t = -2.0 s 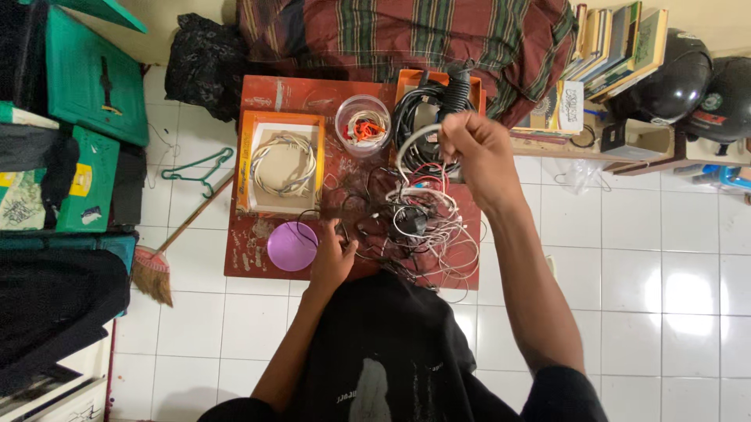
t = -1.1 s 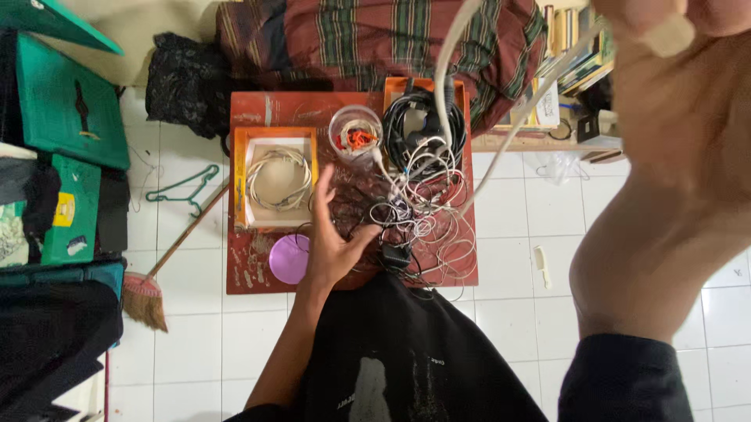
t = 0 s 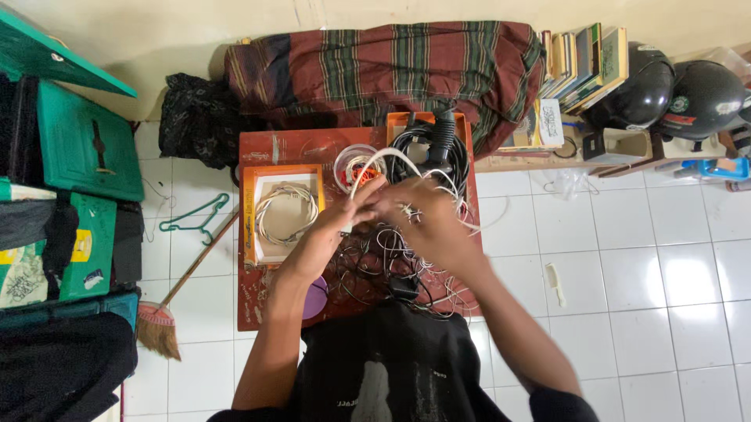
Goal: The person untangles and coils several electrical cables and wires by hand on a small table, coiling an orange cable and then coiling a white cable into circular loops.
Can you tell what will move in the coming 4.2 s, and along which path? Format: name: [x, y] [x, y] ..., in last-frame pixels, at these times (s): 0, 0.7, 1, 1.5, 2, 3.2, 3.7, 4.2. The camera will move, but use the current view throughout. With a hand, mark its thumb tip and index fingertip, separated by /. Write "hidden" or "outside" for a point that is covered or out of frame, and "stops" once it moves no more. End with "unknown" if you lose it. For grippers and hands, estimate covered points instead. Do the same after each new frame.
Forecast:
white USB cable: [387, 158] [404, 236] [468, 220] [391, 258] [426, 240] [386, 259] [377, 256] [392, 251]
left hand: [347, 200]/[381, 179] [399, 245]/[411, 226] [392, 239]/[400, 244] [391, 232]/[385, 223] [406, 263]/[411, 253] [357, 231]/[371, 252] [339, 236]/[350, 245] [357, 257]/[387, 242]
right hand: [385, 211]/[377, 200] [426, 277]/[412, 262] [612, 203]/[604, 197] [419, 240]/[405, 267] [497, 210]/[483, 226] [422, 226]/[425, 232] [414, 229]/[415, 242] [425, 215]/[426, 227]

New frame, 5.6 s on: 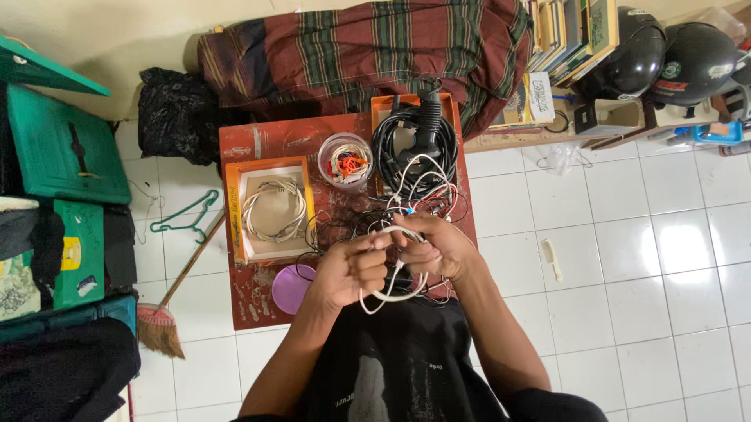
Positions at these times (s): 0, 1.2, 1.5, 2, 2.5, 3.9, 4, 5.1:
white USB cable: [393, 267] [355, 223] [360, 231] [364, 231] [382, 257] [366, 269] [361, 270] [376, 250]
left hand: [367, 234]/[370, 248] [319, 218]/[329, 216] [325, 225]/[336, 224] [327, 228]/[343, 231] [351, 238]/[362, 249] [349, 250]/[355, 267] [347, 252]/[352, 269] [360, 243]/[371, 246]
right hand: [399, 214]/[407, 240] [383, 248]/[371, 247] [392, 235]/[385, 235] [437, 202]/[416, 200] [394, 221]/[389, 213] [369, 228]/[364, 227] [366, 234]/[361, 236] [391, 229]/[386, 222]

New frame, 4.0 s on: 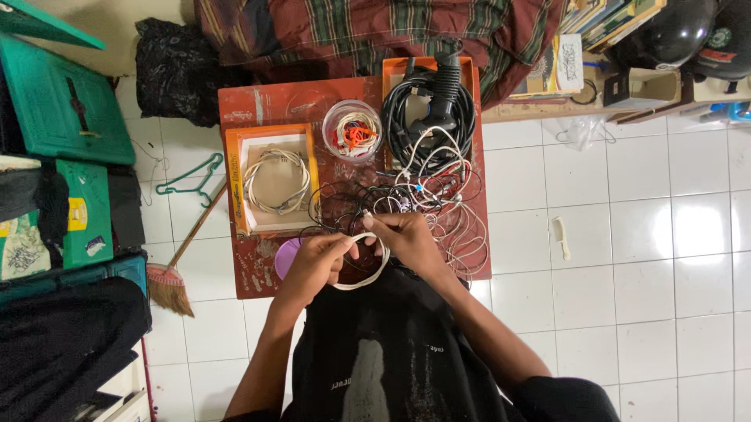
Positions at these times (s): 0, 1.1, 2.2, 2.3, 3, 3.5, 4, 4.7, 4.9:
white USB cable: [361, 259] [377, 240] [381, 248] [379, 247] [382, 249] [378, 256] [372, 256] [371, 260] [374, 262]
left hand: [347, 240]/[352, 257] [361, 231]/[373, 233] [365, 229]/[375, 223] [368, 230]/[377, 223] [375, 231]/[379, 225] [370, 228]/[377, 225] [361, 226]/[359, 224] [365, 231]/[360, 227] [369, 234]/[366, 228]
right hand: [368, 222]/[363, 224] [395, 219]/[389, 210] [403, 213]/[394, 211] [396, 220]/[388, 213] [392, 223]/[390, 215] [397, 227]/[390, 220] [381, 244]/[390, 215] [387, 250]/[381, 223] [389, 248]/[387, 231]

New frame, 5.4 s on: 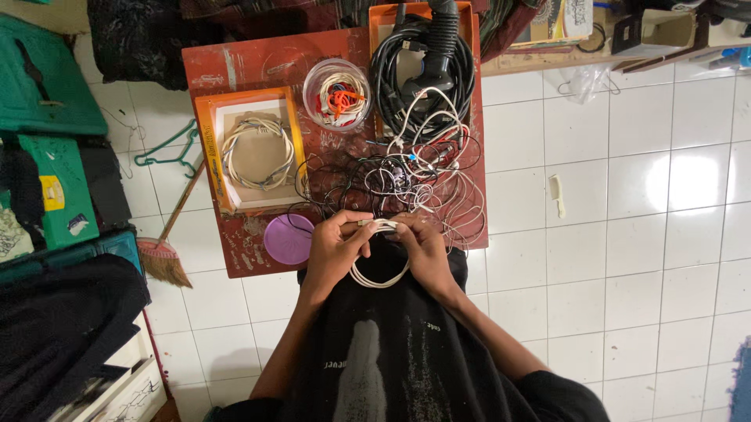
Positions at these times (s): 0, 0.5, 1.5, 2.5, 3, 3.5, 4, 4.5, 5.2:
white USB cable: [379, 252] [373, 256] [375, 252] [359, 256] [363, 263] [365, 246] [380, 245] [381, 243] [382, 214]
left hand: [373, 225]/[373, 218] [369, 227]/[371, 223] [372, 226]/[373, 220] [348, 228]/[351, 223] [351, 240]/[353, 235] [352, 218]/[359, 215] [370, 209]/[360, 199] [373, 203]/[365, 199] [331, 188]/[337, 178]
right hand: [398, 227]/[390, 223] [398, 231]/[397, 231] [405, 228]/[396, 238] [385, 242]/[375, 235] [386, 247]/[374, 240] [379, 247]/[389, 228] [395, 246]/[401, 233] [393, 242]/[407, 241] [403, 209]/[399, 202]

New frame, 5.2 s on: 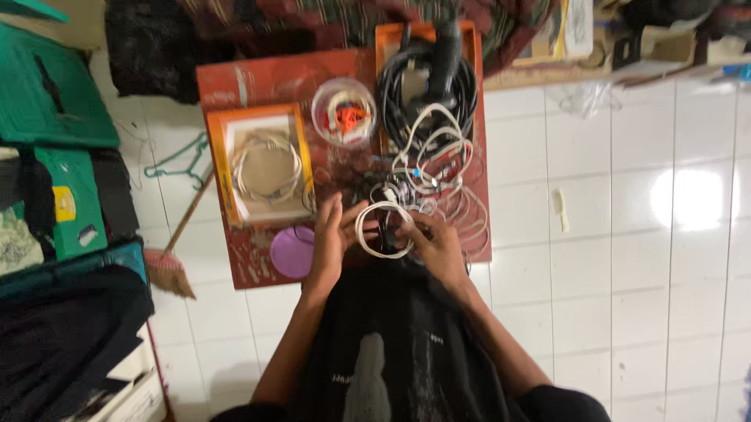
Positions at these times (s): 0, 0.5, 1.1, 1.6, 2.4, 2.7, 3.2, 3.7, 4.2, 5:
white USB cable: [385, 229] [345, 122] [348, 114] [348, 117] [336, 110] [334, 112] [331, 113] [333, 118] [340, 113] [348, 113]
tangled thin white wire: [454, 212] [454, 212] [454, 212] [454, 212] [454, 212] [454, 212] [454, 212] [454, 212] [454, 212] [440, 204]
left hand: [336, 202]/[341, 192] [307, 197]/[315, 192] [338, 129]/[340, 128] [338, 140]/[343, 132] [334, 123]/[329, 113] [336, 129]/[331, 108] [315, 122]/[309, 101] [311, 117]/[305, 97] [317, 107]/[307, 89] [342, 123]/[360, 98]
right hand: [406, 224]/[401, 217] [359, 108]/[367, 108] [361, 105]/[358, 98] [354, 99]/[357, 98] [356, 112]/[355, 101] [355, 115]/[353, 107] [351, 126]/[337, 89] [347, 110]/[331, 88] [387, 114]/[374, 91] [417, 194]/[412, 183]

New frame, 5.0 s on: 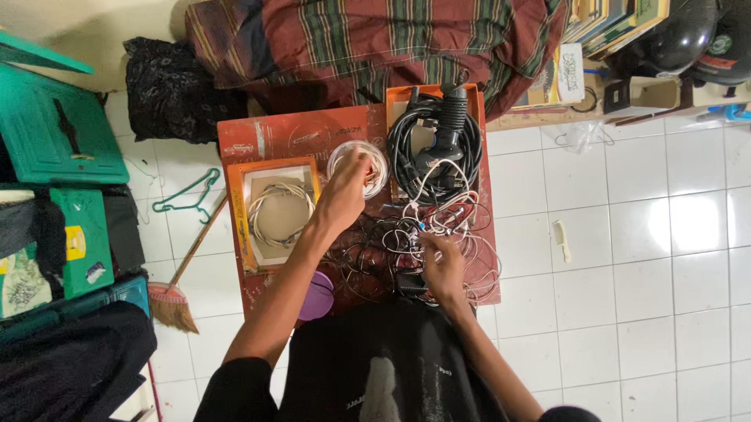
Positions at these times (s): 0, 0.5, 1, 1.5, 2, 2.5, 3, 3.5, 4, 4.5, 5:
white charging cable: [444, 188] [444, 188] [444, 188] [444, 188] [422, 198] [420, 310] [410, 304] [349, 328] [363, 343] [377, 347] [403, 300]
tangled thin white wire: [448, 249] [455, 266] [445, 253] stops
left hand: [355, 180]/[371, 157] [370, 232]/[365, 203] [369, 314]/[366, 293] [367, 327]/[362, 308] [355, 321]/[350, 302] [363, 303]/[353, 266] [329, 293]/[348, 274] [330, 354]/[364, 344] [371, 343]/[358, 319] [382, 327]/[398, 318] [363, 339]/[360, 330]
right hand: [428, 244]/[423, 234] [494, 276]/[488, 268] [496, 246]/[497, 237] [476, 193]/[471, 172] [424, 185]/[415, 184] [522, 300]/[524, 302] [617, 325]/[614, 312] [350, 346]/[346, 325] [374, 363]/[354, 356] [407, 351]/[393, 357] [431, 361]/[418, 356]

